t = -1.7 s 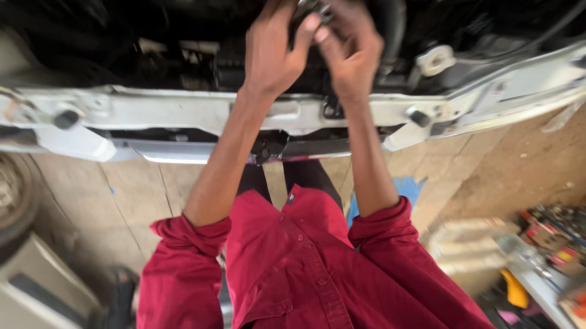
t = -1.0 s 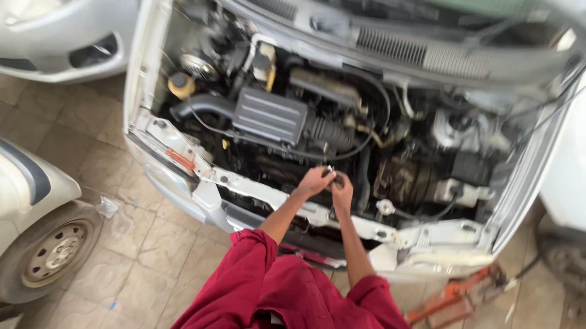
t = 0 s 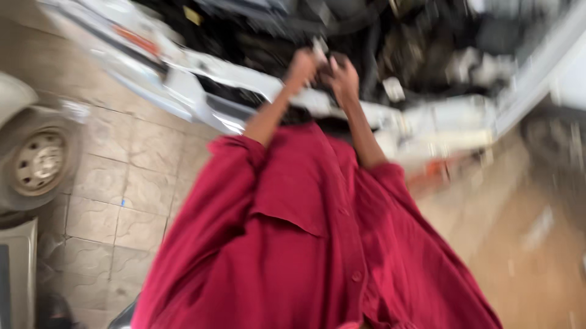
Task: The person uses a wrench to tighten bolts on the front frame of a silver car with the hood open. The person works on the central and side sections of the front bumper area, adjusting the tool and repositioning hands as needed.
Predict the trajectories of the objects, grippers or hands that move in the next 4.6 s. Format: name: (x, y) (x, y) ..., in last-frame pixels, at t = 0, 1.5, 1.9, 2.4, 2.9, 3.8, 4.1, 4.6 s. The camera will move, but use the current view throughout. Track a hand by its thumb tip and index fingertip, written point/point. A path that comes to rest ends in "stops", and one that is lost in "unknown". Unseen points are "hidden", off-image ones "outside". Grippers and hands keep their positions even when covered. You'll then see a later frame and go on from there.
silver open-end wrench: (320, 51) (327, 56) (331, 62) (322, 78) (329, 76) stops
left hand: (327, 55)/(327, 57) (318, 53)/(315, 47) (321, 57)/(323, 53) (320, 54)/(320, 59) (318, 55)/(319, 58) (320, 52)/(317, 67) (322, 60)/(316, 67) (336, 51)/(332, 62)
right hand: (333, 63)/(331, 59) (335, 70)/(335, 57) (337, 71)/(335, 60) (328, 80)/(321, 76) (338, 79)/(332, 76) (334, 77)/(331, 78) (341, 73)/(336, 73) (326, 84)/(324, 81)

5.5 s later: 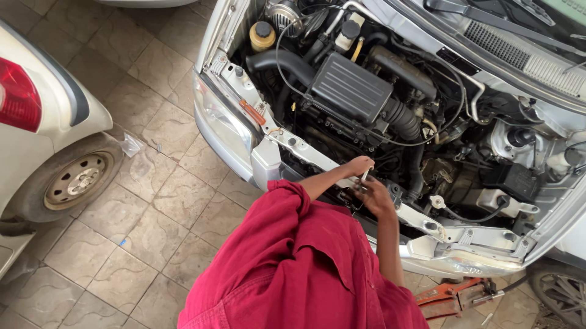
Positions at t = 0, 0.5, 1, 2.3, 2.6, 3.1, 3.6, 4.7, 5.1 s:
silver open-end wrench: (364, 175) (374, 171) (368, 171) (384, 172) (379, 171) (366, 174) (382, 170) (373, 169) (379, 163)
left hand: (380, 161)/(376, 169) (377, 158)/(376, 167) (374, 152)/(374, 161) (375, 162)/(376, 169) (375, 158)/(375, 167) (375, 157)/(376, 162) (378, 160)/(372, 160) (372, 151)/(374, 157) (371, 151)/(372, 157)
right hand: (365, 179)/(363, 172) (379, 173)/(374, 172) (371, 181)/(368, 174) (392, 168)/(385, 168) (387, 172)/(385, 176) (365, 180)/(362, 178) (391, 171)/(391, 168) (381, 175)/(378, 170) (388, 163)/(385, 166)

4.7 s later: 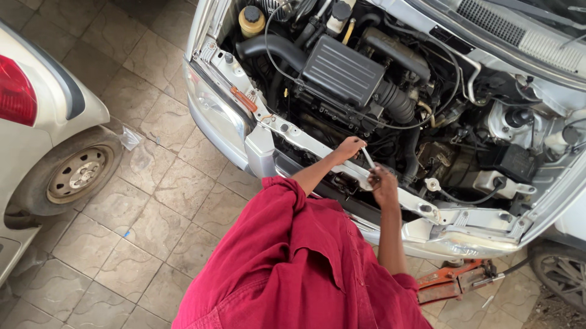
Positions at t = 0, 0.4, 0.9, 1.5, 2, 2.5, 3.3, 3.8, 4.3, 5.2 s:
silver open-end wrench: (369, 159) (375, 153) (365, 159) (375, 154) (367, 160) (371, 158) (355, 162) (376, 157) (355, 163) (352, 165)
right hand: (377, 165)/(374, 160) (384, 153)/(381, 157) (365, 164)/(362, 165) (387, 152)/(384, 153) (374, 167)/(368, 168) (376, 164)/(371, 164) (348, 166)/(346, 165) (385, 158)/(382, 155) (350, 167)/(348, 165) (349, 164)/(353, 161)

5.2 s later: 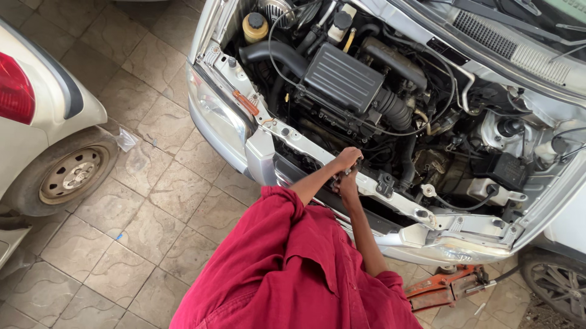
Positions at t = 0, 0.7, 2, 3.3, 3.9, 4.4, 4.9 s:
silver open-end wrench: (346, 171) (361, 163) (348, 167) (366, 164) (352, 167) (397, 174) (371, 167)
right hand: (343, 170)/(348, 166) (365, 169)/(363, 164) (340, 173)/(343, 169) (376, 169)/(372, 165) (347, 172)/(347, 169) (390, 178)/(387, 176) (375, 169)/(369, 166)

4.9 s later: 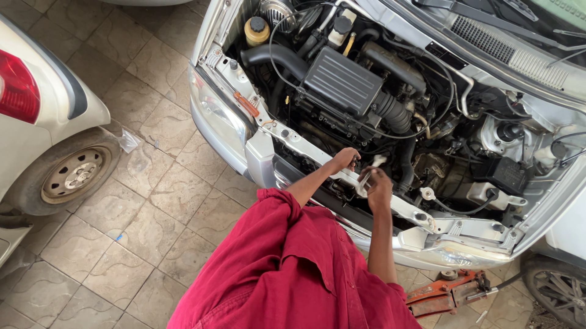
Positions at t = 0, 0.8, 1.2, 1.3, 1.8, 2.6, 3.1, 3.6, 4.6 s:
silver open-end wrench: (371, 168) (362, 168) (362, 168) (362, 168) (357, 171) (353, 166) (357, 168) (357, 169) (358, 164)
right hand: (375, 170)/(369, 167) (362, 168)/(362, 165) (364, 167)/(363, 163) (365, 168)/(364, 164) (358, 165)/(357, 161) (342, 171)/(348, 162) (366, 177)/(360, 172) (357, 175)/(357, 170) (359, 173)/(360, 167)

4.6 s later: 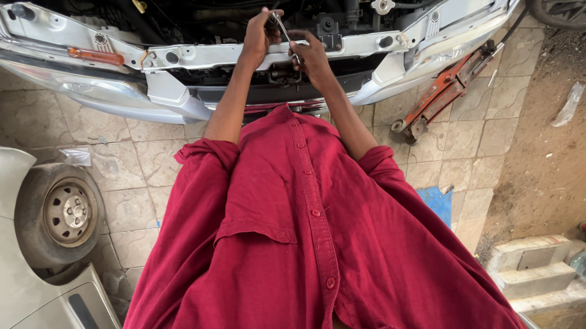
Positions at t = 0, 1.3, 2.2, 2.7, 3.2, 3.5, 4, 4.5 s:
silver open-end wrench: (285, 33) (299, 25) (285, 33) (291, 35) (284, 35) (275, 43) (281, 31) (292, 19)
left hand: (264, 10)/(282, 13) (277, 16)/(277, 21) (276, 16)/(273, 21) (274, 14)/(272, 21) (274, 17)/(271, 22) (271, 18)/(269, 24) (273, 14)/(271, 21) (274, 9)/(270, 16)
right hand: (292, 44)/(290, 35) (318, 35)/(312, 32) (295, 44)/(289, 44) (305, 48)/(298, 49) (293, 47)/(290, 49) (279, 55)/(276, 54) (296, 42)/(298, 43) (307, 20)/(303, 18)

